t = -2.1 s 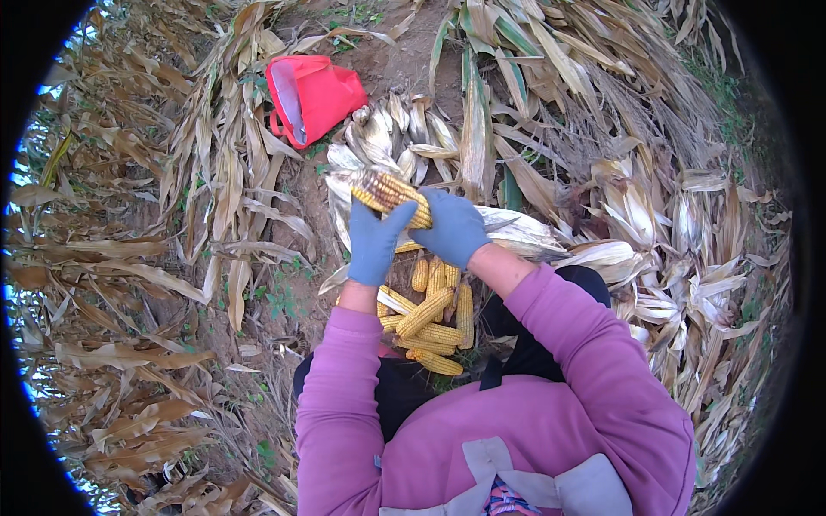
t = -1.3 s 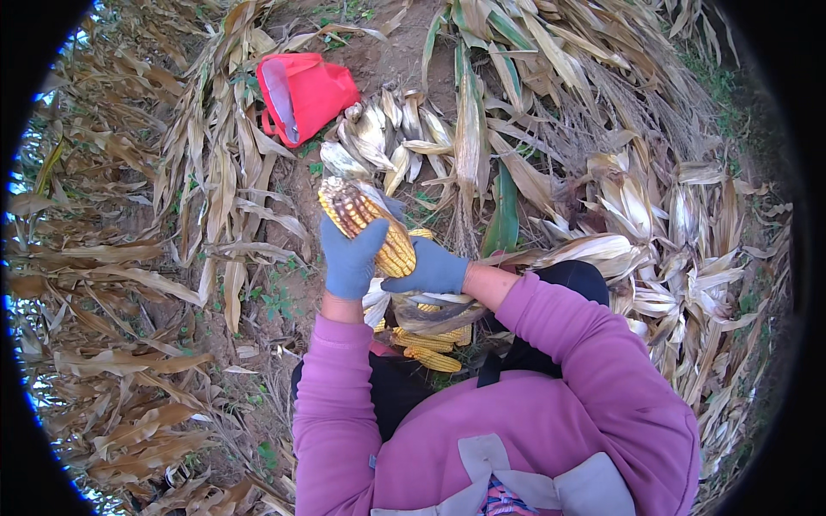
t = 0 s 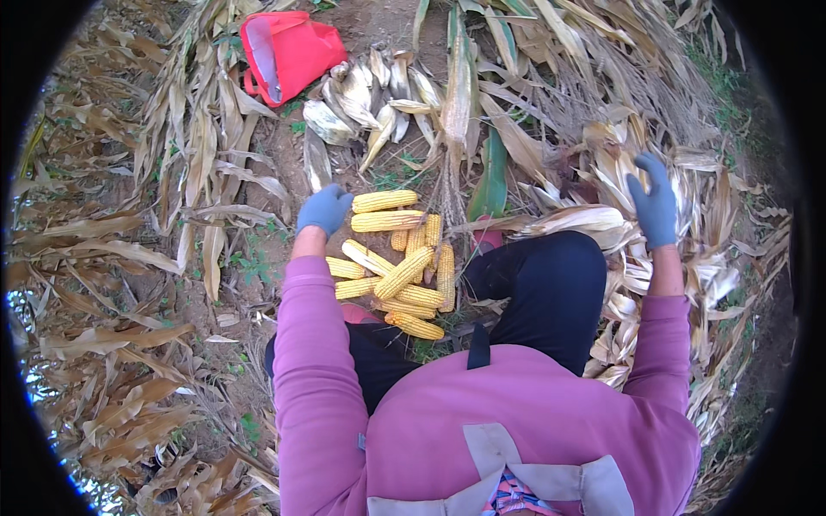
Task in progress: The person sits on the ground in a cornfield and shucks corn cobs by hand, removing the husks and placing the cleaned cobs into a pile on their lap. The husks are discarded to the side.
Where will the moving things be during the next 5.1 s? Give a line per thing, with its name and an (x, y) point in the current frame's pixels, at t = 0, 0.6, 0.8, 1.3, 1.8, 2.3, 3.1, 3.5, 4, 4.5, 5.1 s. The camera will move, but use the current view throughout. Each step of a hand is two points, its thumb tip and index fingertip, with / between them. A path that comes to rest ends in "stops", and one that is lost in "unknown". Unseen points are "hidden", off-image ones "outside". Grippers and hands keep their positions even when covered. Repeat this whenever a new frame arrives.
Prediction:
ear of yellow corn: (316, 161) (316, 161) (319, 156) (356, 144) (447, 187) (417, 182) (419, 170) (402, 187) (396, 196) (381, 191) (405, 171)
left hand: (352, 198)/(344, 196) (341, 215)/(335, 220) (334, 203)/(326, 213) (341, 215)/(362, 227) (413, 265)/(420, 270) (408, 247)/(378, 243) (400, 218)/(367, 196) (379, 172)/(375, 154) (373, 173)/(368, 159) (355, 160)/(352, 169) (381, 154)/(390, 141)
right hand: (635, 180)/(642, 165) (453, 216)/(447, 200) (453, 216)/(447, 199) (430, 150)/(424, 150) (452, 101)/(434, 105) (432, 105)/(425, 109) (429, 113)/(419, 115) (388, 155)/(390, 149) (382, 164)/(385, 156) (377, 167)/(382, 155) (405, 123)/(404, 120)

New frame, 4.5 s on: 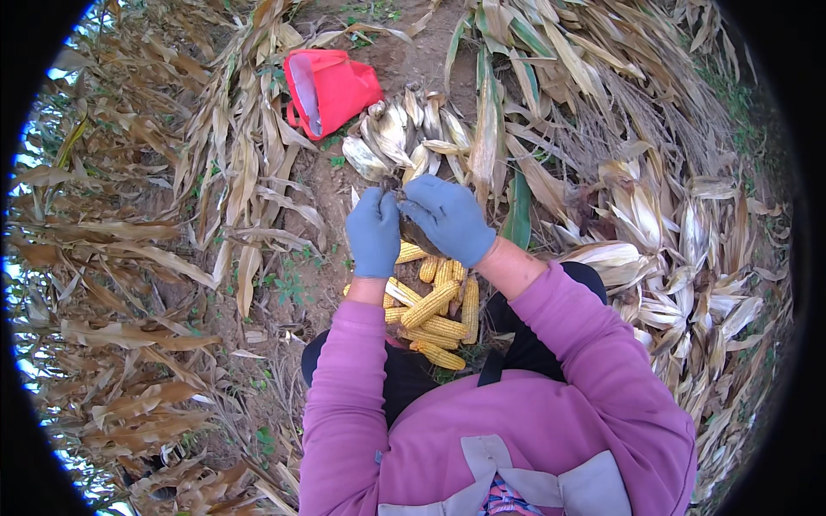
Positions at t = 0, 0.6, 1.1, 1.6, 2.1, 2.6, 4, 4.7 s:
ear of yellow corn: (409, 226) (426, 209) (499, 182) (497, 170) (439, 193) (401, 218) (336, 196) (392, 199)
dry corn husk: hidden hidden (466, 245) (438, 245) (392, 259) (418, 196) (368, 235) (403, 297)
left hand: (388, 197)/(385, 205) (411, 193)/(419, 182) (445, 248)/(442, 257) (416, 265)/(408, 242) (455, 250)/(420, 211) (424, 227)/(416, 211) (321, 166)/(304, 164) (430, 201)/(414, 172)
right hand: (407, 204)/(412, 194) (433, 166)/(432, 162) (534, 121)/(518, 131) (540, 108)/(524, 118) (465, 137)/(442, 154) (441, 155)/(427, 166) (393, 225)/(403, 179) (397, 249)/(400, 231)

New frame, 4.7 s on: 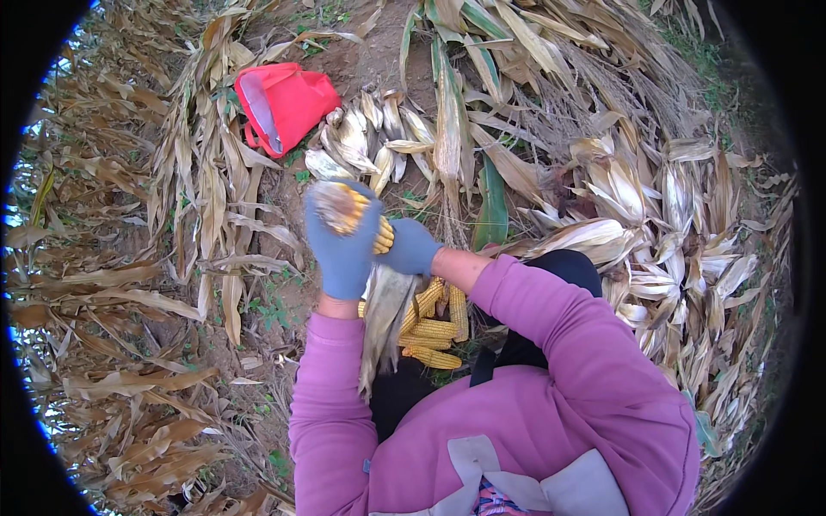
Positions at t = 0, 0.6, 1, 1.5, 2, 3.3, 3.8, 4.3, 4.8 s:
ear of yellow corn: (355, 215) (320, 232) (343, 240) (376, 231) (383, 281) stops
dry corn husk: (385, 310) (621, 234) hidden hidden hidden hidden hidden hidden hidden
corn stalk with leaves and tassel: (446, 131) (446, 131) (446, 131) (446, 131) (446, 131) (446, 131) (522, 104) (490, 118) (490, 118)
left hand: (391, 215)/(371, 187) (285, 200)/(294, 194) (288, 202)/(322, 206) (316, 204)/(346, 193) (284, 199)/(294, 191) (312, 222)/(320, 211) (308, 222)/(314, 213) (319, 226)/(321, 217) (323, 244)/(326, 236)
right hand: (370, 262)/(371, 242) (645, 166)/(654, 160) (583, 229)/(584, 209) (386, 285)/(395, 241) (404, 299)/(400, 273) (412, 202)/(410, 197) (526, 173)/(533, 166) (471, 168)/(478, 167) (446, 188)/(455, 185)

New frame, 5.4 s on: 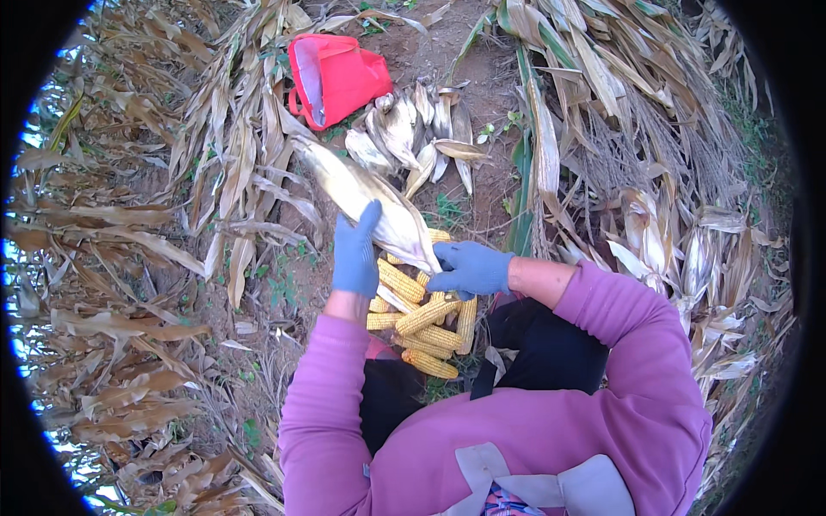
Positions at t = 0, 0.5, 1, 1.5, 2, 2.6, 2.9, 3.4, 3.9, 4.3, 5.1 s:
ear of yellow corn: (368, 204) (440, 230) (456, 248) (464, 210) (384, 225) (326, 253) (362, 244) (399, 247) (452, 224) (476, 195) (371, 236)
dry corn husk: hidden hidden hidden hidden (427, 224) (432, 291) (425, 286) (455, 315) (450, 317) (494, 281) (436, 359)
left hand: (374, 205)/(365, 193) (454, 260)/(429, 220) (464, 273)/(429, 230) (451, 240)/(423, 188) (338, 180)/(364, 173) (249, 209)/(271, 200) (281, 199)/(305, 194) (361, 191)/(394, 205) (354, 218)/(369, 261) (398, 310)/(425, 243) (345, 233)/(378, 210)
right hand: (429, 284)/(429, 271) (451, 169)/(453, 148) (479, 179)/(467, 174) (502, 154)/(475, 154) (456, 176)/(432, 196) (470, 296)/(468, 308) (411, 295)/(415, 256) (397, 277)/(407, 230) (444, 208)/(438, 199) (449, 205)/(468, 177) (375, 322)/(367, 274)

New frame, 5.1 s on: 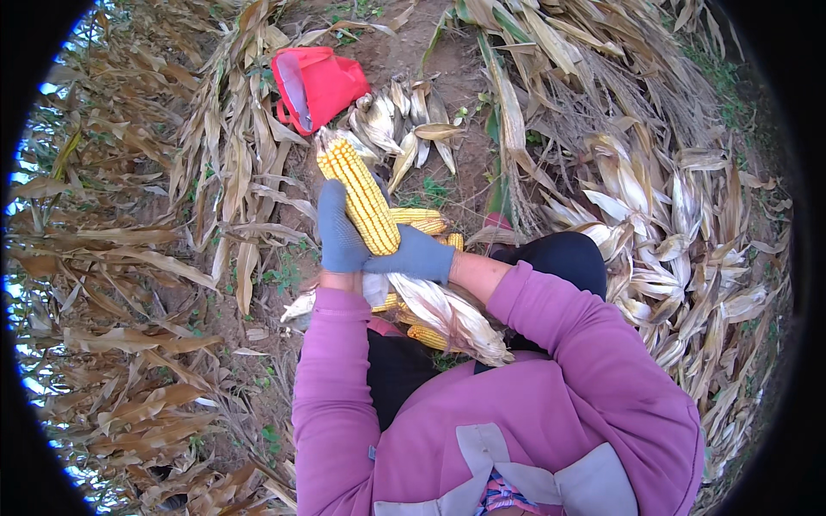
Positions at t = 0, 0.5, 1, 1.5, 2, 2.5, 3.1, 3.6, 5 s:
ear of yellow corn: (359, 196) (357, 193) (385, 255) (314, 230) stops
dry corn husk: (432, 307) (513, 163) hidden hidden hidden hidden hidden hidden hidden
slender corn ear with yellowish husk: (404, 159) (404, 159) (404, 159) (404, 159) (404, 159) (414, 162) (427, 169) (425, 175) (428, 90)
left hand: (334, 183)/(361, 167) (390, 202)/(365, 179) (420, 280)/(411, 251) (402, 207)/(393, 204) (405, 206)/(397, 204) (422, 201)/(409, 204) (425, 181)/(419, 178) (434, 172)/(417, 178) (427, 100)/(441, 110)
right hand: (370, 273)/(360, 235) (509, 121)/(518, 110) (539, 167)/(540, 147) (459, 301)/(447, 283) (449, 250)/(437, 230) (462, 261)/(453, 240) (451, 245)/(440, 225) (462, 232)/(451, 214) (462, 124)/(445, 157)

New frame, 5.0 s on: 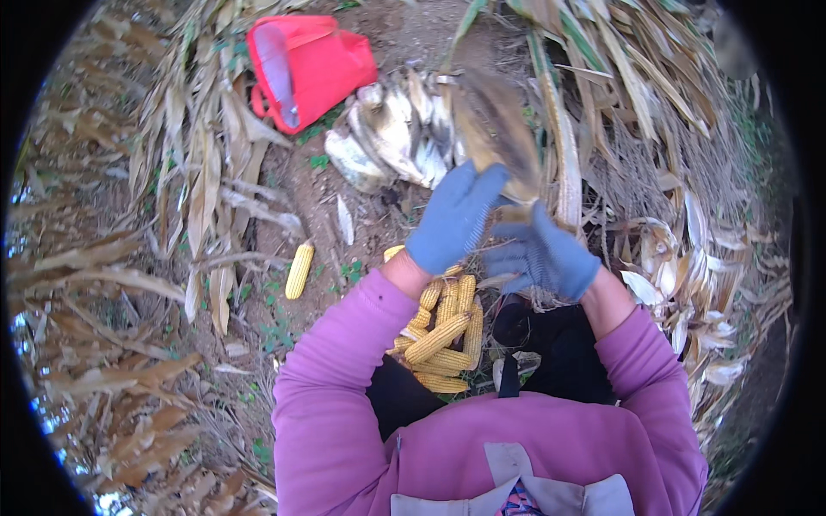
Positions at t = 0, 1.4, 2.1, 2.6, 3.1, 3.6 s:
slender corn ear with yellowish husk: (497, 142) (475, 233) (447, 301) (457, 323) (471, 328) (476, 312)
left hand: (503, 173)/(513, 183) (383, 287)/(374, 258) (449, 283)/(448, 256) (445, 289)/(439, 269) (448, 286)/(443, 278) (448, 284)/(453, 277)
right hand: (534, 206)/(496, 235) (497, 247)/(480, 228) (462, 284)/(454, 253) (462, 301)/(468, 279) (464, 307)/(469, 291) (469, 303)/(472, 273)

